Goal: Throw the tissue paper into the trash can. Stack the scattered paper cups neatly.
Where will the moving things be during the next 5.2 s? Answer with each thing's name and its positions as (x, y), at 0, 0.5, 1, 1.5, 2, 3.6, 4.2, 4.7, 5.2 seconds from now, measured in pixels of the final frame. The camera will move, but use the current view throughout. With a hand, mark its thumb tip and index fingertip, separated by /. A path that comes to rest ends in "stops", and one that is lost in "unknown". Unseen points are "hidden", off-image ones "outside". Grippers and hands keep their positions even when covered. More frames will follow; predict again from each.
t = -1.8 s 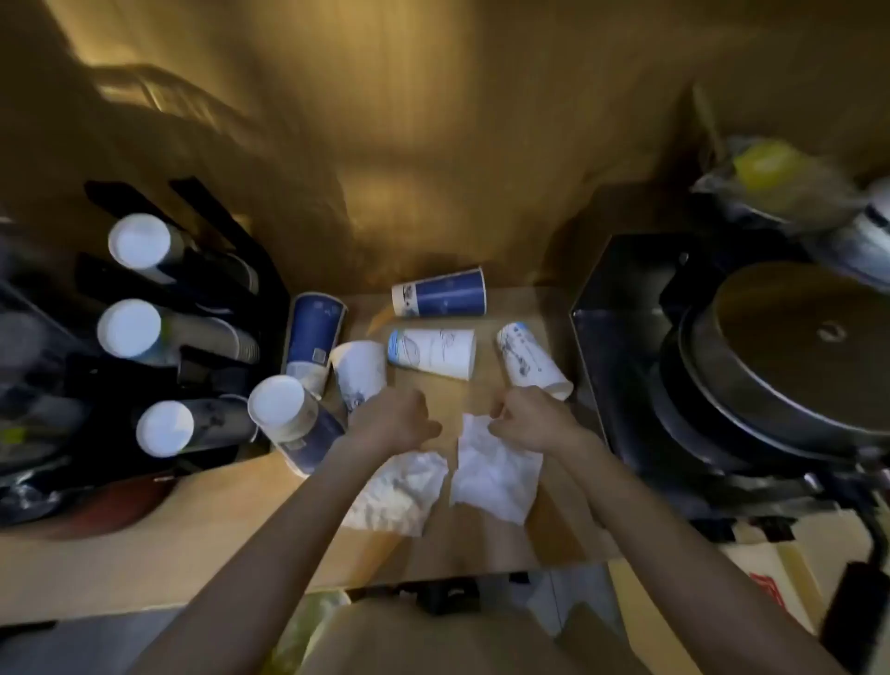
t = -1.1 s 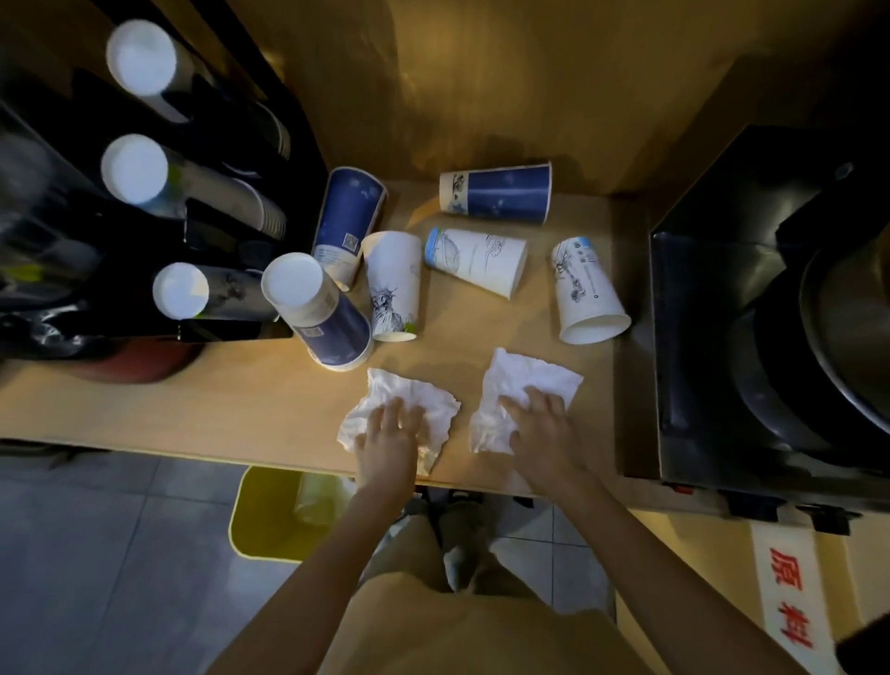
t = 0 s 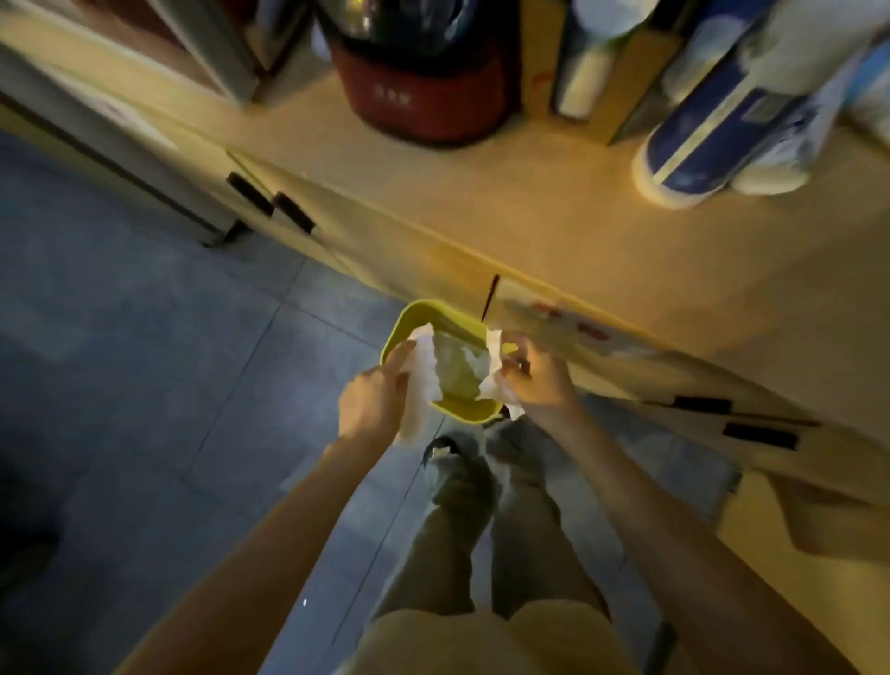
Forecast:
crumpled white tissue: (421, 373) (422, 362) (435, 366) (432, 354) (432, 354) hidden hidden hidden hidden
flat white tissue: (496, 373) (461, 360) (474, 361) (465, 373) (465, 373) hidden hidden hidden hidden
white paper cup with drawing: (790, 150) (790, 150) (790, 150) (790, 150) (790, 150) (804, 84) (859, 140) (820, 160) (796, 181)
white paper cup with blue band: outside outside outside outside outside outside outside outside (820, 162)
left hand: (401, 364)/(410, 335) (418, 382)/(418, 361) (436, 386)/(431, 372) (435, 360)/(433, 364) (432, 285)/(435, 290) (867, 139)/(793, 53) outside/(850, 109) (845, 210)/(873, 174) (855, 206)/(833, 168)
right hand: (497, 358)/(497, 346) (474, 373)/(461, 371) (471, 383)/(464, 370) (463, 357)/(459, 355) (510, 274)/(506, 270) outside outside outside outside

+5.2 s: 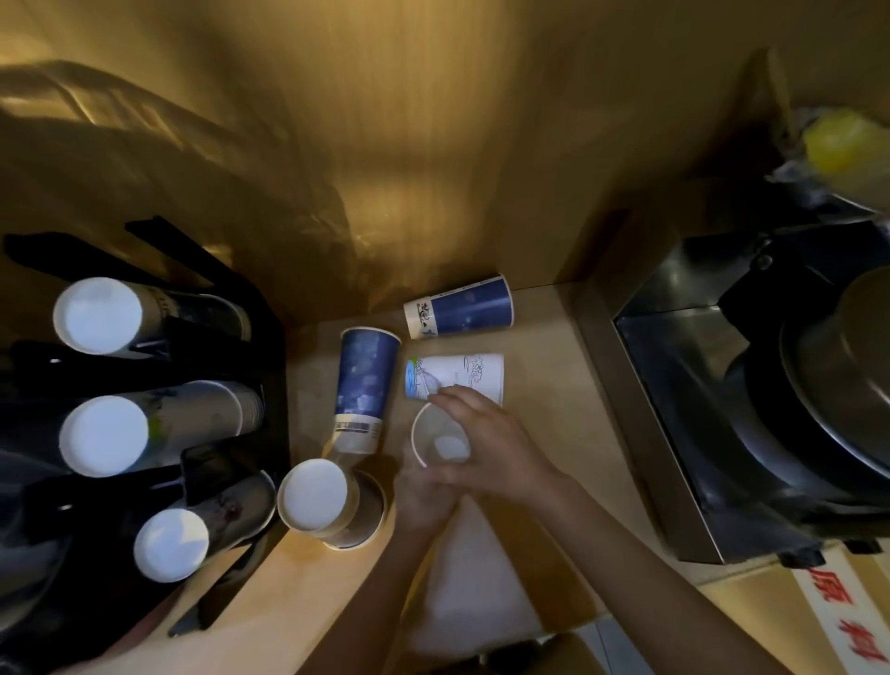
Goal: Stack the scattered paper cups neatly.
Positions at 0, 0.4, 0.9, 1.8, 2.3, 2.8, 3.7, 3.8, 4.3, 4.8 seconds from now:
white paper cup with drawing: (437, 452) (452, 446) (451, 445) (433, 448) (456, 440) (568, 394) (589, 388) stops
white paper cup with blue band: (456, 377) (453, 371) (456, 385) (444, 418) (455, 421) (567, 378) hidden hidden hidden hidden
blue paper cup: (364, 388) (364, 388) (364, 388) (364, 388) (364, 388) (364, 388) (394, 369) (392, 371) (393, 371) (438, 378)
blue paper cup: (460, 309) (460, 309) (460, 309) (460, 309) (460, 309) (460, 309) (460, 306) (460, 308) (464, 310) (503, 260)
left hand: (467, 476)/(444, 445) (485, 473)/(438, 412) (486, 467)/(435, 417) (484, 481)/(433, 414) (503, 476)/(454, 415) (595, 431)/(560, 372) (424, 371)/(390, 342) (417, 379)/(369, 345) (414, 396)/(358, 362) (466, 423)/(404, 375)
right hand: (423, 472)/(427, 386) (456, 373)/(469, 338) (487, 415)/(489, 355) (428, 481)/(443, 376) (443, 475)/(459, 380) (561, 417)/(584, 340) (464, 295)/(463, 311) (471, 290)/(468, 308) (474, 287)/(489, 311) (499, 253)/(540, 242)

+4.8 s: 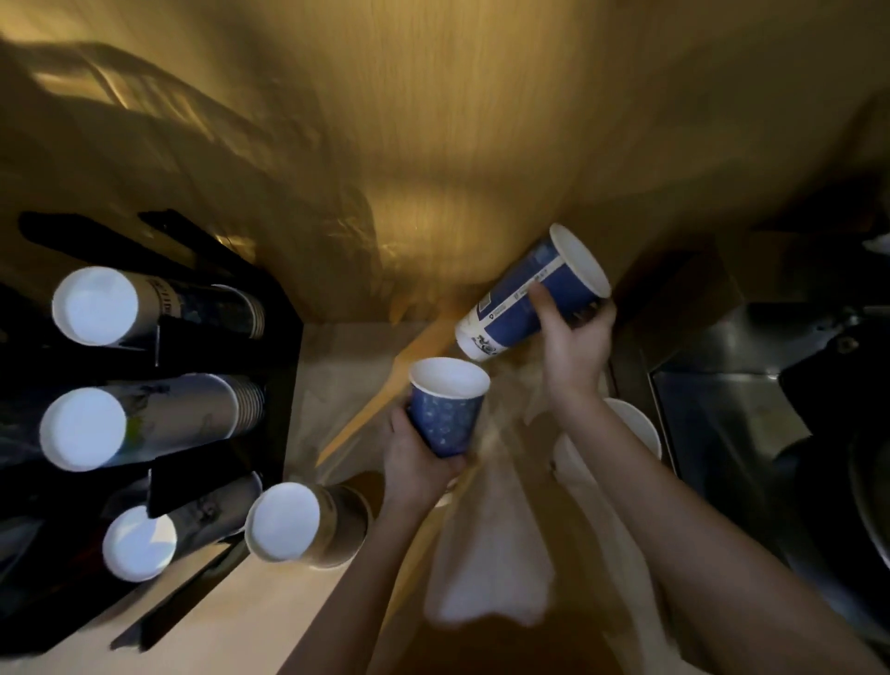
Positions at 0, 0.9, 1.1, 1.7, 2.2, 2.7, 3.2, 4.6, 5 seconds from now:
blue paper cup: (446, 406) (468, 493) (468, 512) (464, 494) (439, 575) stops
blue paper cup: (534, 294) (480, 479) (479, 458) (473, 440) (463, 487) stops
blue paper cup: (306, 525) (306, 525) (306, 525) (306, 525) (306, 525) (316, 536) (343, 488) (474, 488) (617, 480)
blue paper cup: hidden hidden hidden hidden hidden hidden hidden (338, 453) (315, 375)
nested white paper cups: hidden hidden hidden hidden hidden hidden hidden (289, 466) (261, 481)
left hand: (468, 461)/(411, 398) (485, 516)/(446, 444) (480, 507)/(442, 441) (482, 525)/(430, 442) (278, 573)/(257, 508) (308, 567)/(289, 503) (264, 534)/(226, 440) (296, 466)/(315, 386) (217, 415)/(264, 411)
right hand: (530, 289)/(579, 281) (463, 529)/(522, 430) (473, 520)/(520, 437) (507, 478)/(533, 413) (321, 556)/(310, 452) (279, 568)/(304, 464) (408, 446)/(442, 411) (440, 464)/(403, 379) (515, 390)/(652, 262)

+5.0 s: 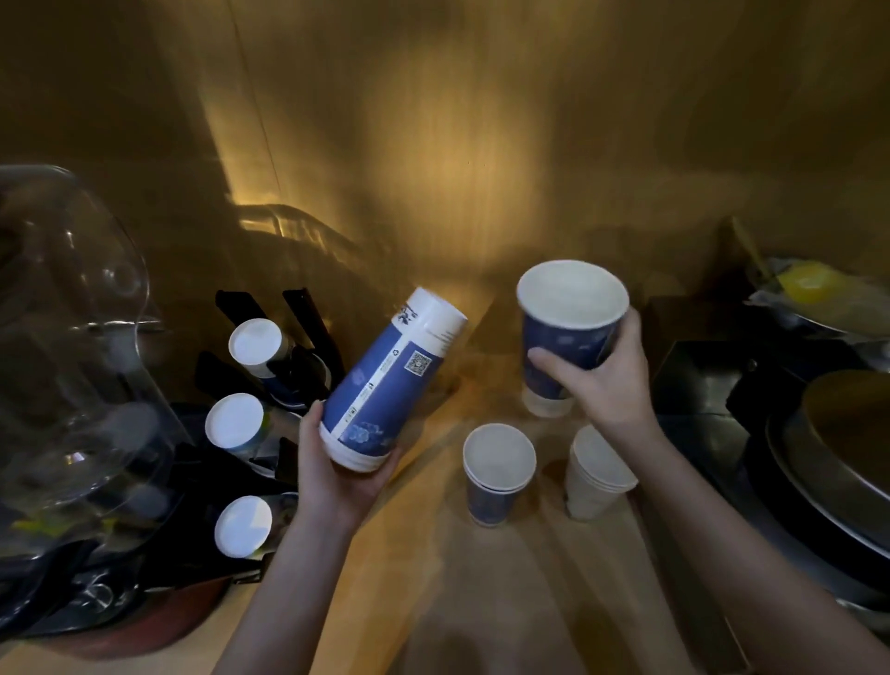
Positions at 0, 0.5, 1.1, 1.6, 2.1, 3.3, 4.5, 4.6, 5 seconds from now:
blue paper cup: (567, 334) (508, 430) (484, 459) (484, 459) (484, 459) hidden hidden hidden hidden
blue paper cup: (394, 379) (412, 396) (439, 406) (479, 440) (503, 411) (493, 454) hidden hidden (489, 438)
nested white paper cups: (353, 452) (376, 465) (383, 449) (406, 446) (412, 444) (414, 431) (529, 438) (541, 424) (619, 379)
left hand: (332, 400)/(358, 404) (360, 416)/(382, 424) (387, 416)/(393, 416) (427, 431)/(407, 406) (396, 417)/(402, 415) (362, 440)/(397, 438) (535, 427)/(487, 377) (540, 406)/(500, 364) (650, 370)/(610, 322)
right hand: (524, 359)/(591, 290) (487, 462)/(536, 388) (491, 447)/(520, 401) (447, 480)/(439, 401) (474, 462)/(457, 396) (476, 504)/(511, 424) (511, 481)/(528, 401) (538, 468)/(559, 390) (594, 432)/(637, 368)

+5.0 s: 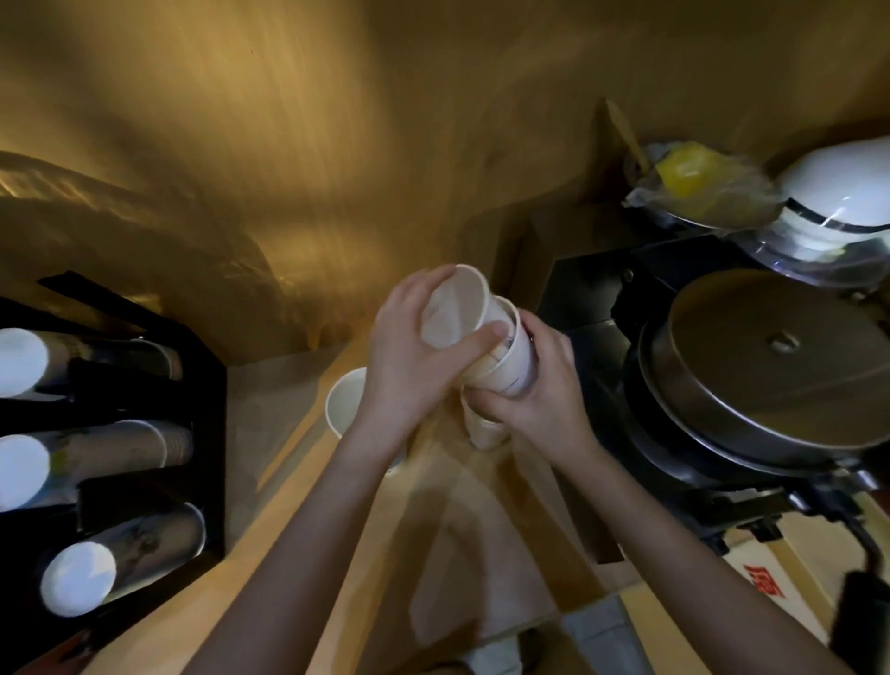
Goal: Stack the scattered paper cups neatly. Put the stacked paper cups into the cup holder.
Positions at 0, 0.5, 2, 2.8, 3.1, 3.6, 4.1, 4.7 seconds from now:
white paper cup with drawing: (485, 426) (509, 390) (384, 445) (30, 480) (10, 526) (56, 574) (29, 602) (75, 580)
nested white paper cups: (480, 331) (510, 374) (380, 408) outside hidden hidden hidden hidden
left hand: (504, 323)/(461, 266) (533, 411)/(512, 342) (415, 478)/(387, 382) outside outside outside/(19, 571) outside (49, 571)/(66, 555)
right hand: (463, 392)/(505, 308) (481, 424)/(507, 361) (424, 503)/(378, 504) (15, 527)/(22, 458) outside (21, 667)/(4, 543) (22, 630)/(7, 567) (146, 543)/(126, 561)

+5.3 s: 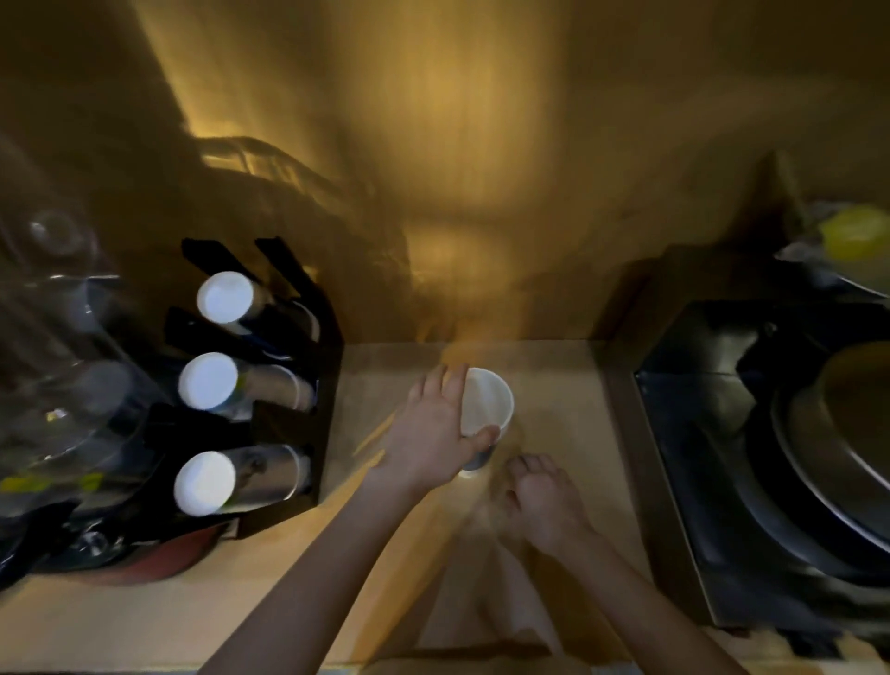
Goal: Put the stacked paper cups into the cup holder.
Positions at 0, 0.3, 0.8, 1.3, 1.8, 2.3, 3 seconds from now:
blue paper cup: (480, 438) (483, 416) (467, 367) (258, 249) (75, 162) (153, 235) (186, 261)
blue paper cup: (485, 402) (484, 401) (458, 391) hidden hidden hidden hidden
left hand: (497, 426)/(463, 358) (501, 445)/(472, 360) (490, 428)/(434, 338) (293, 340)/(279, 306) (108, 193)/(114, 162) (220, 252)/(173, 193) (246, 273)/(208, 245)
right hand: (506, 490)/(507, 467) (501, 484)/(494, 466) (492, 369)/(443, 384) (315, 353)/(323, 281) (189, 289)/(226, 194) (230, 317)/(244, 263) (270, 283)/(276, 273)

